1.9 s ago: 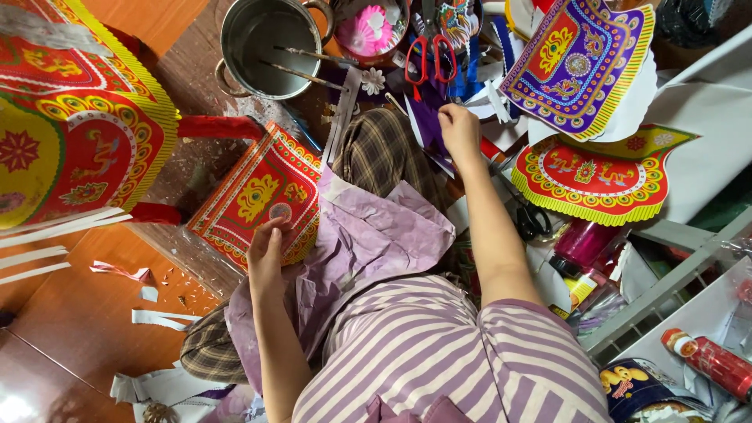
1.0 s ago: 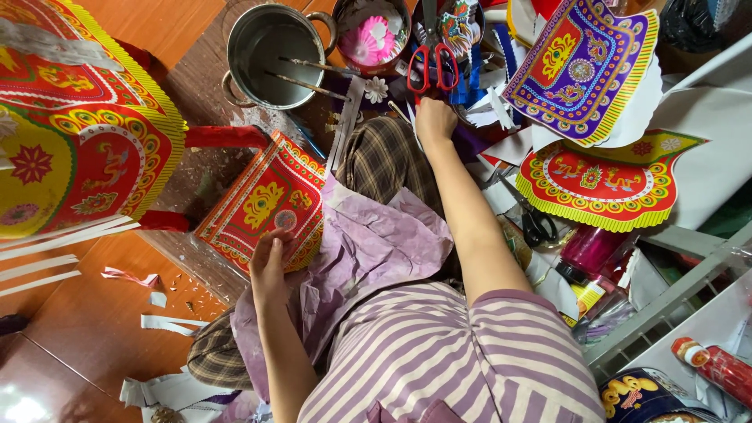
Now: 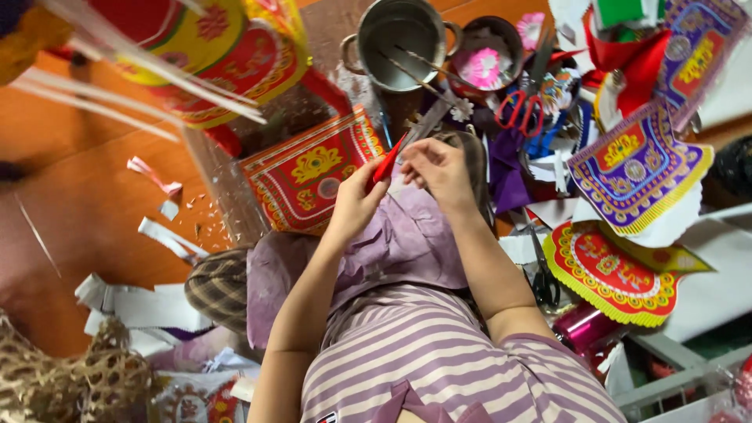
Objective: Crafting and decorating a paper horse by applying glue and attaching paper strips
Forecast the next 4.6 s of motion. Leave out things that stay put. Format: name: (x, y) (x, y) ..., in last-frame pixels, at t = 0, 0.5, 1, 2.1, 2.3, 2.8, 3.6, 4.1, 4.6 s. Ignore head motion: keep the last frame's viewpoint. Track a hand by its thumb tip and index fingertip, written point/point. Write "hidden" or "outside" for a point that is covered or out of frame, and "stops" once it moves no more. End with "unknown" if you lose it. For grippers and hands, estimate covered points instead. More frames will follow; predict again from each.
red folded paper piece: (387, 163) (361, 178) (339, 190) (325, 184) (326, 187) (345, 185) (340, 225) (327, 187) (324, 187)
left hand: (390, 183)/(388, 159) (360, 200)/(365, 200) (326, 201)/(327, 195) (319, 201)/(324, 194) (321, 202)/(324, 195) (335, 198)/(338, 200) (336, 229)/(340, 227) (317, 196)/(322, 190) (314, 194)/(321, 193)
right hand: (408, 153)/(406, 152) (358, 188)/(360, 187) (378, 85)/(374, 62) (406, 102)/(400, 76) (397, 103)/(396, 82) (370, 174)/(349, 161) (357, 213)/(358, 214) (426, 124)/(413, 117) (418, 119)/(410, 111)

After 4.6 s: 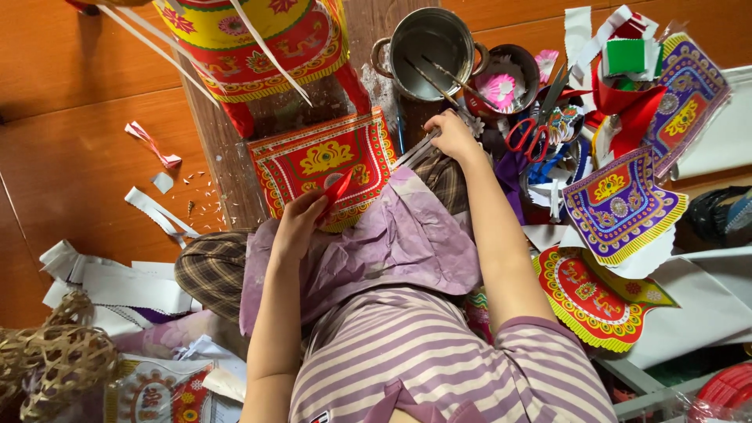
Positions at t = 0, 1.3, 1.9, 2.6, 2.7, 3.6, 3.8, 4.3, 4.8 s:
red folded paper piece: (336, 192) (368, 181) (342, 169) (362, 177) (366, 174) (371, 176) (364, 177) (370, 177) hidden
left hand: (325, 197)/(332, 197) (357, 192)/(364, 186) (342, 181)/(350, 172) (350, 193)/(355, 181) (352, 195)/(358, 182) (361, 195)/(366, 191) (359, 192)/(363, 188) (359, 197)/(366, 186) (358, 180)/(340, 157)
right hand: (432, 140)/(425, 132) (378, 192)/(382, 189) (374, 183)/(371, 161) (362, 186)/(378, 142) (361, 184)/(377, 135) (364, 183)/(376, 132) (375, 169)/(384, 132) (375, 180)/(380, 139) (534, 123)/(542, 110)

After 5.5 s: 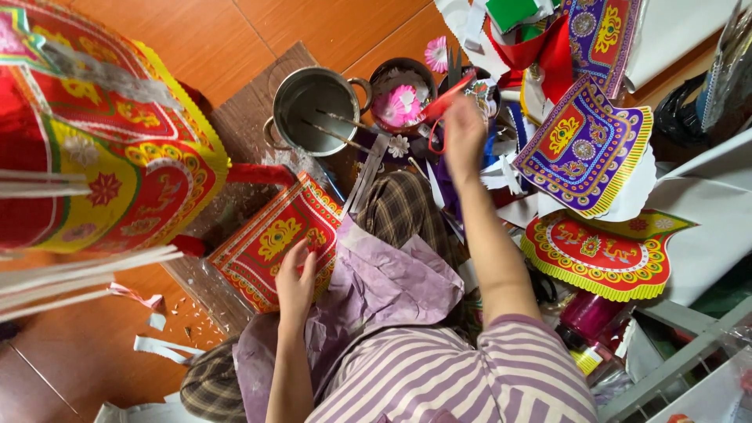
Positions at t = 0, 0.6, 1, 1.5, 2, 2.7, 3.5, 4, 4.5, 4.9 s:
red folded paper piece: (447, 99) (293, 268) (304, 278) (309, 270) (302, 278) (274, 267) (281, 270) (296, 292) (299, 309) (291, 272)
left hand: (315, 257)/(305, 239) (304, 281)/(314, 272) (316, 295)/(299, 264) (304, 290)/(313, 280) (292, 289)/(298, 280) (262, 280)/(273, 269) (274, 286)/(279, 271) (302, 301)/(306, 301) (299, 309)/(302, 305) (285, 290)/(288, 277)
right hand: (447, 112)/(444, 103) (322, 241)/(313, 229) (301, 269)/(300, 261) (313, 246)/(304, 247) (309, 264)/(311, 263) (298, 171)/(295, 147) (318, 177)/(306, 158) (309, 300)/(301, 304) (312, 303)/(312, 304) (354, 177)/(344, 171)

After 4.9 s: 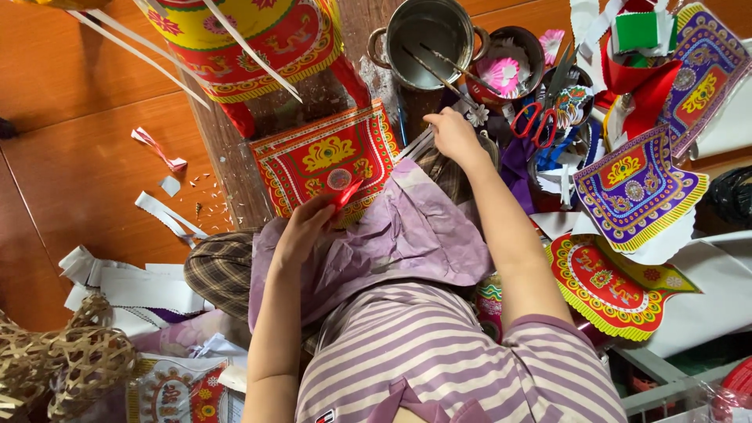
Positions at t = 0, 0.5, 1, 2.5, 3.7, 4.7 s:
red folded paper piece: (345, 195) (343, 185) (341, 176) (355, 187) (359, 174) (356, 176)
left hand: (334, 209)/(339, 198) (331, 197)/(336, 193) (334, 192)/(336, 180) (350, 206)/(360, 196) (359, 195)/(353, 181) (356, 192)/(355, 187)
right hand: (432, 133)/(424, 123) (432, 126)/(417, 116) (446, 122)/(428, 113) (381, 174)/(370, 158) (358, 178)/(375, 155) (361, 185)/(365, 143)

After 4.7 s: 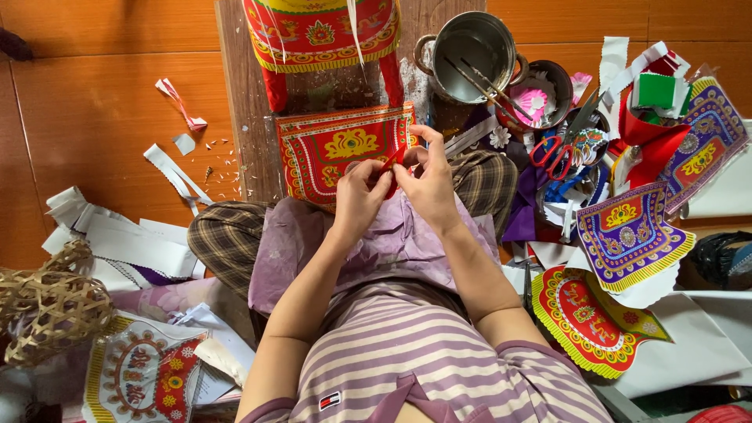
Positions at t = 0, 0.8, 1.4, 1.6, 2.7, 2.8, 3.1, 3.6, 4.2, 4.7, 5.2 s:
red folded paper piece: hidden hidden hidden hidden (370, 176) (363, 182) (360, 176) (358, 174) (381, 155) (385, 170) (375, 180)
red folded paper piece: (394, 160) (397, 159) (393, 169) (393, 165) (353, 149) (343, 139) (345, 137) (345, 131) (375, 149) (371, 173) (364, 178)
left hand: (389, 176)/(389, 170) (393, 177)/(394, 173) (394, 182)/(395, 173) (390, 184)/(391, 170) (359, 176)/(369, 167) (359, 166)/(365, 158) (362, 166)/(365, 149) (362, 165)/(360, 138) (376, 181)/(393, 171) (381, 199)/(388, 199) (378, 197)/(378, 200)
right hand: (396, 169)/(412, 128) (396, 166)/(416, 122) (401, 158)/(418, 124) (405, 153)/(413, 122) (370, 179)/(365, 168) (369, 174)/(364, 164) (362, 175)/(360, 167) (365, 174)/(358, 167) (393, 146)/(381, 137) (398, 143)/(391, 137) (384, 174)/(383, 173)

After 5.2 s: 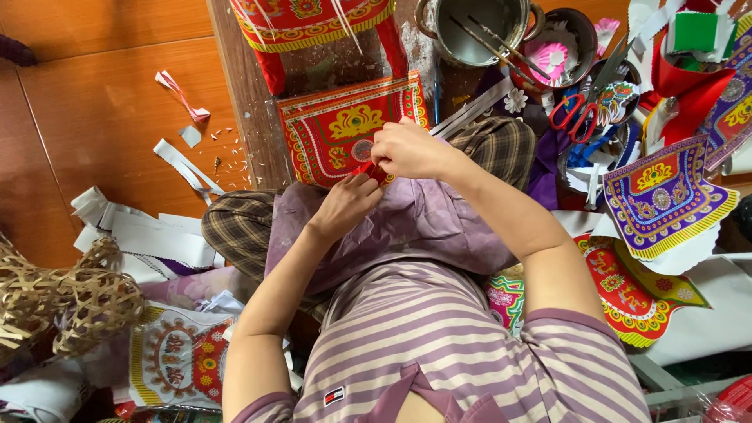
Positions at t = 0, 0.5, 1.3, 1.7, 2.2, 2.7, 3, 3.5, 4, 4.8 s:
red folded paper piece: (374, 173) (381, 166) (371, 160) (367, 156) (353, 132) (330, 132) (333, 124) (320, 117) (303, 118) (296, 104)
red folded paper piece: (362, 172) (370, 168) (360, 156) (355, 149) (342, 119) (314, 122) (303, 115) (290, 108) (287, 107) (270, 109)
wooden glue stick: (485, 46) (485, 46) hidden hidden (492, 46) (466, 44) (458, 65) (360, 147) (342, 157) (363, 133)
left hand: (377, 190)/(377, 193) (376, 190)/(376, 194) (368, 182)/(361, 175) (358, 174)/(357, 175) (363, 147)/(357, 153) (346, 145)/(350, 142) (333, 135)/(336, 129) (319, 130)/(323, 123) (305, 134)/(314, 130) (296, 138)/(307, 139)
right hand: (382, 165)/(382, 164) (400, 150)/(399, 153) (481, 55)/(484, 58) (501, 50)/(501, 59) (502, 88)/(496, 75) (485, 85)/(478, 74) (483, 96)/(472, 84) (427, 154)/(412, 147) (420, 160)/(406, 153) (440, 142)/(426, 139)

